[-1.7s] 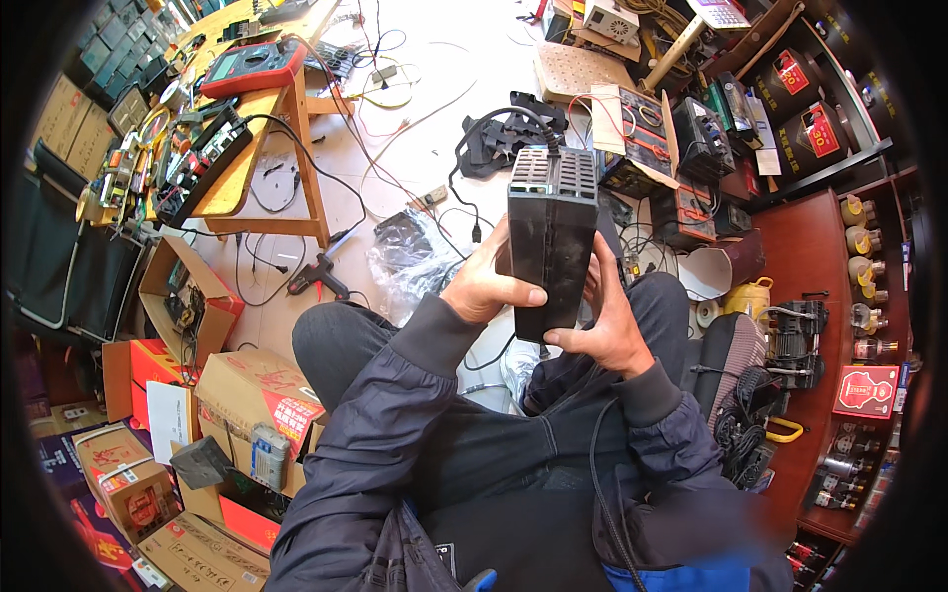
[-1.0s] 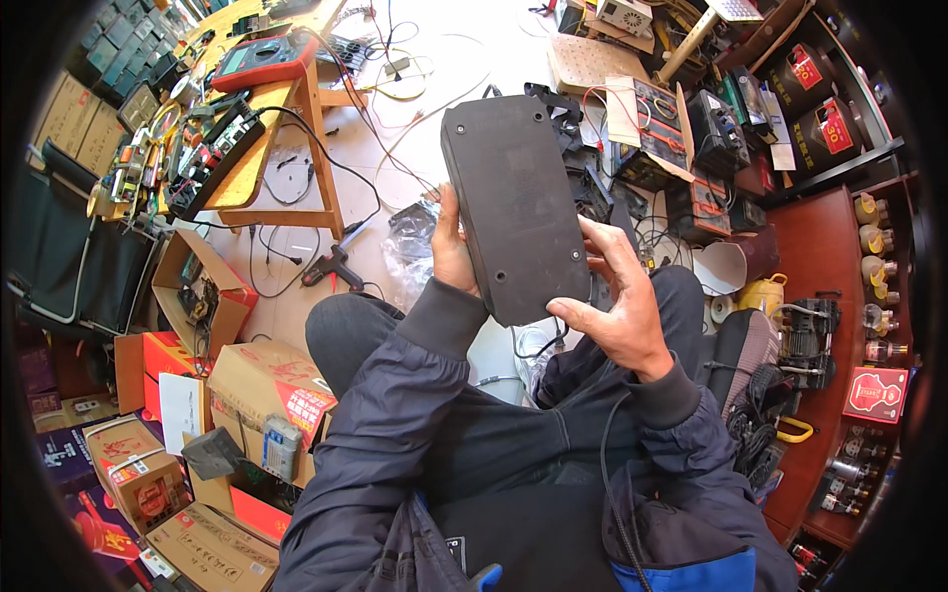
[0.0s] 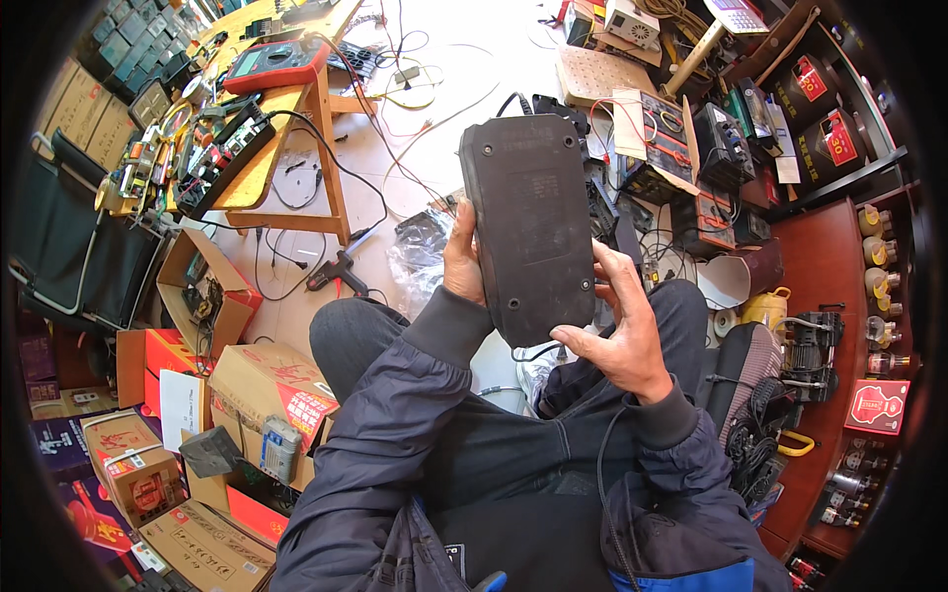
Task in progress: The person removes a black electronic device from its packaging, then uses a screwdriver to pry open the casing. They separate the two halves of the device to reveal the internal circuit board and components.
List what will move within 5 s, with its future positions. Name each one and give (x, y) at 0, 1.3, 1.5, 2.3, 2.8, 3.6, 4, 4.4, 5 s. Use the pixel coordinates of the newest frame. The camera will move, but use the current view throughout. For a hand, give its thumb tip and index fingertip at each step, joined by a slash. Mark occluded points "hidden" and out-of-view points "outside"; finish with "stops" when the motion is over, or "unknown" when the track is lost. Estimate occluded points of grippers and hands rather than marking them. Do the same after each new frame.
black plastic battery charger: (529, 229) (550, 237) (541, 233) (487, 201) (448, 202) (470, 198) (466, 212) (455, 205) (437, 194)
orange and black screwdriver: hidden hidden hidden hidden hidden (197, 135) (197, 135) (204, 124) (220, 41)
left hand: (455, 200)/(524, 200) (510, 205)/(557, 205) (493, 196)/(552, 201) (400, 176)/(451, 164) (405, 172)/(465, 160) (453, 168)/(469, 163) (444, 174)/(453, 163) (453, 187)/(433, 162) (415, 170)/(445, 166)
right hand: (555, 335)/(586, 239) (543, 314)/(590, 226) (540, 320)/(587, 225) (624, 253)/(648, 191) (620, 203)/(618, 190) (302, 67)/(296, 60) (209, 131)/(216, 132) (209, 124)/(209, 112) (254, 11)/(245, 14)

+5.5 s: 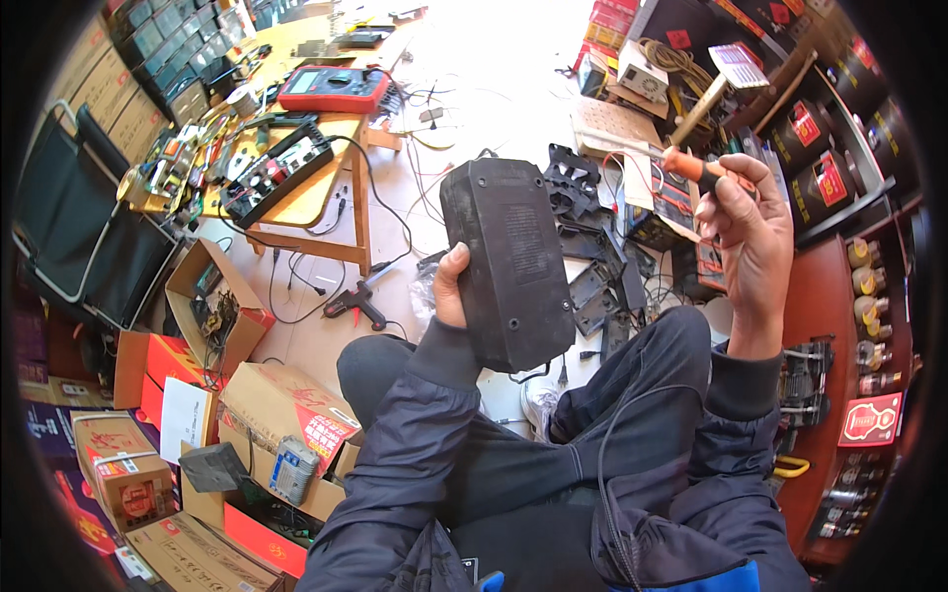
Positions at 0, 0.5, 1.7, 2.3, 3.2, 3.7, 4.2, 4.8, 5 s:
black plastic battery charger: (507, 263) (528, 281) (537, 286) (537, 286) (534, 284) stops
orange and black screwdriver: (684, 164) (639, 213) (649, 226) (647, 222) (643, 219) stops
left hand: (456, 245)/(513, 221) (495, 264)/(543, 241) (524, 272)/(546, 266) (523, 267)/(548, 271) (523, 264)/(545, 265) (525, 262)/(544, 258) stops
right hand: (725, 177)/(716, 155) (672, 219)/(679, 197) (673, 218)/(666, 222) (663, 228)/(666, 215) (668, 213)/(660, 210) (664, 218)/(663, 193) (658, 221)/(656, 207) (668, 220)/(667, 196) (668, 218)/(665, 197)

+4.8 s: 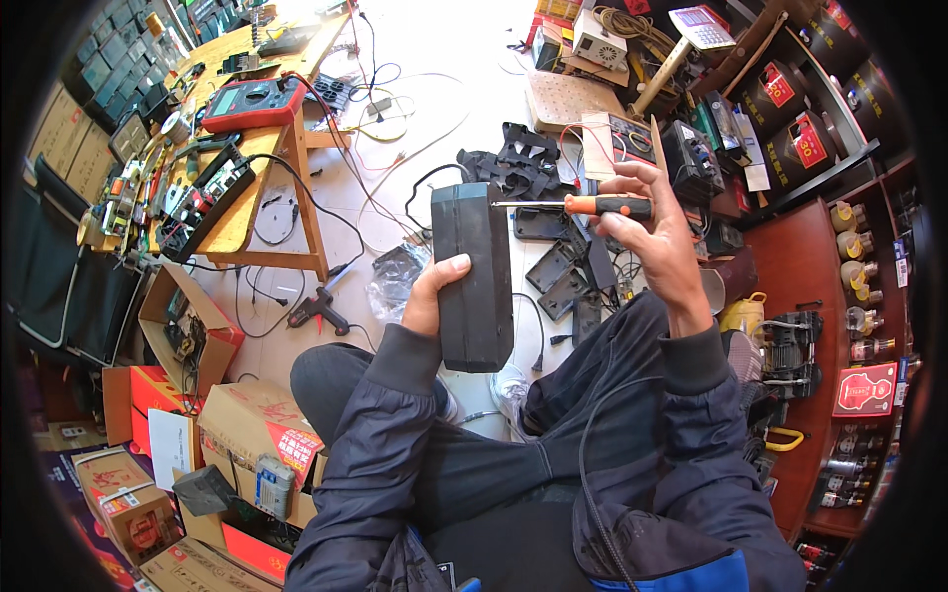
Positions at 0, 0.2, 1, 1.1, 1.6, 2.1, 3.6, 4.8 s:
right hand: (618, 202)/(617, 175) (619, 200)/(615, 176) (626, 203)/(611, 183) (625, 204)/(610, 184) (626, 202)/(613, 182) (624, 206)/(615, 184) (613, 206)/(604, 195) (616, 213)/(612, 189)

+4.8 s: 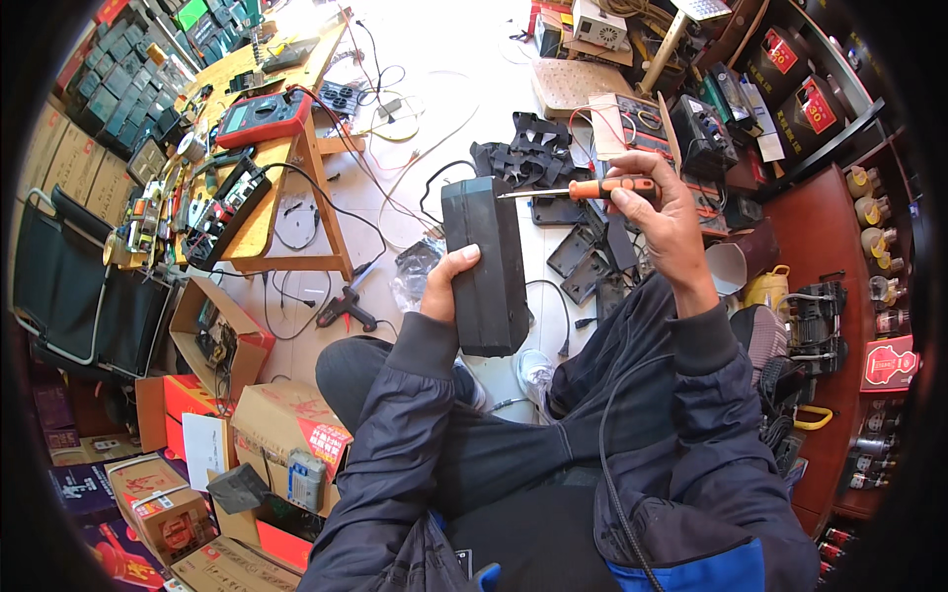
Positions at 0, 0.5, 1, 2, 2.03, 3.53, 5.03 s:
black plastic battery charger: (484, 266) (469, 255) (460, 254) stops
orange and black screwdriver: (585, 189) (607, 226) (591, 258) stops
left hand: (470, 252)/(497, 245) (420, 242)/(464, 220) (409, 239)/(450, 215) (423, 243)/(457, 222) stops
right hand: (616, 188)/(611, 165) (638, 216)/(635, 186) (614, 240)/(616, 219) (606, 245)/(606, 232) (606, 242)/(607, 232) (608, 253)/(607, 243) (628, 259)/(603, 229)

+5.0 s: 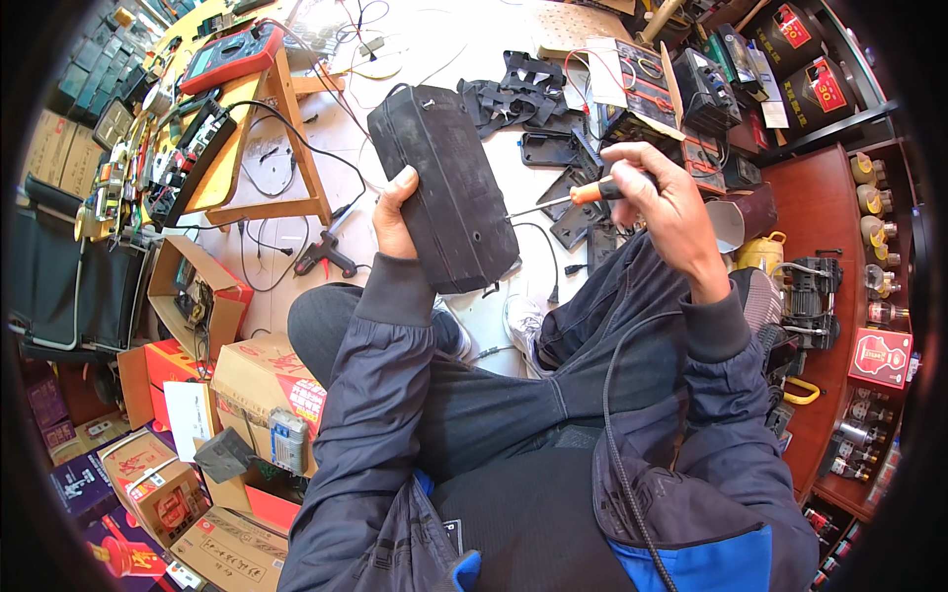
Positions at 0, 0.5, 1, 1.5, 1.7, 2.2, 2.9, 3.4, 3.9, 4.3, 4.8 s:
black plastic battery charger: (443, 188) (444, 188) (445, 189) (444, 188) (444, 189) (440, 187) (446, 193) (449, 190) (446, 199) (479, 215) (423, 194)
orange and black screwdriver: (585, 194) (585, 190) (588, 193) (587, 187) (585, 186) (583, 152) (573, 191) hidden hidden hidden hidden
small silver screw: (428, 101) (429, 102) (430, 103) (428, 104) (427, 103) (416, 98) (434, 116) (432, 110) (440, 116) hidden hidden
left hand: (403, 176)/(438, 154) (403, 177)/(436, 154) (405, 177)/(441, 155) (402, 177)/(440, 154) (402, 178)/(440, 155) (398, 170)/(431, 150) (411, 171)/(436, 165) (410, 169)/(435, 160) (417, 181)/(444, 168) (484, 207)/(473, 161) (385, 173)/(413, 161)
right hand: (634, 202)/(606, 168) (636, 181)/(613, 145) (634, 187)/(608, 136) (626, 181)/(606, 145) (628, 177)/(607, 147) (609, 146)/(603, 139) (573, 212)/(582, 198) (524, 161)/(523, 188) (531, 186)/(532, 199) (526, 139)/(518, 160) (544, 185)/(539, 191)

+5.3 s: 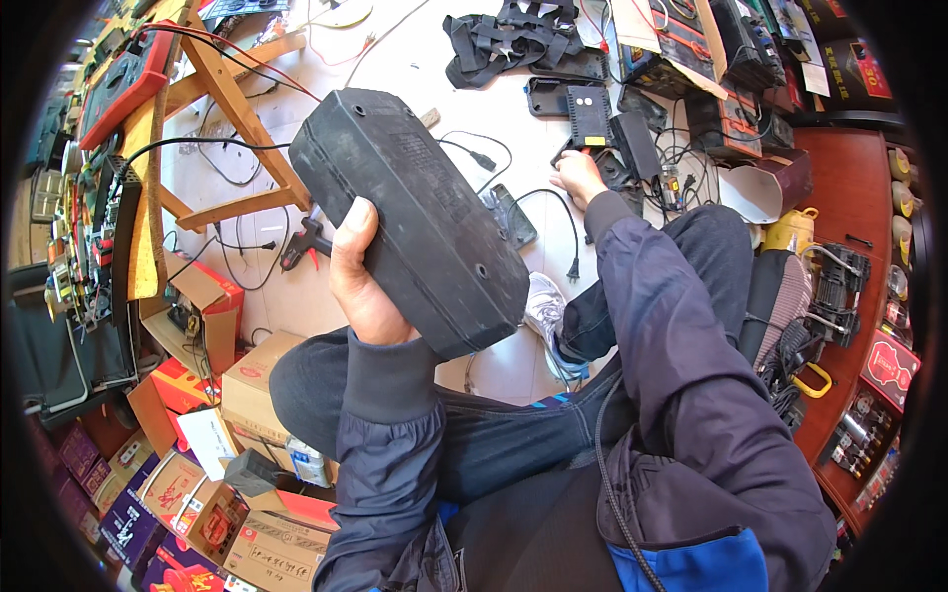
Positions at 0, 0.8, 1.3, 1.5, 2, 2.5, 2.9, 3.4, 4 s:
black plastic battery charger: (410, 221) (500, 236) (494, 241) (498, 239) (502, 240) (508, 240) (508, 243) (527, 243) (526, 246)
left hand: (342, 209)/(386, 175) (502, 234)/(477, 163) (486, 231)/(488, 168) (490, 222)/(483, 169) (513, 232)/(478, 167) (519, 246)/(478, 165) (510, 255)/(466, 159) (524, 267)/(494, 157) (530, 279)/(521, 179)
right hand: (554, 153)/(551, 152) (510, 285)/(506, 164) (524, 286)/(515, 162) (526, 287)/(506, 174) (527, 279)/(501, 196) (533, 277)/(506, 196) (534, 282)/(512, 184) (545, 251)/(546, 124) (536, 244)/(556, 117)

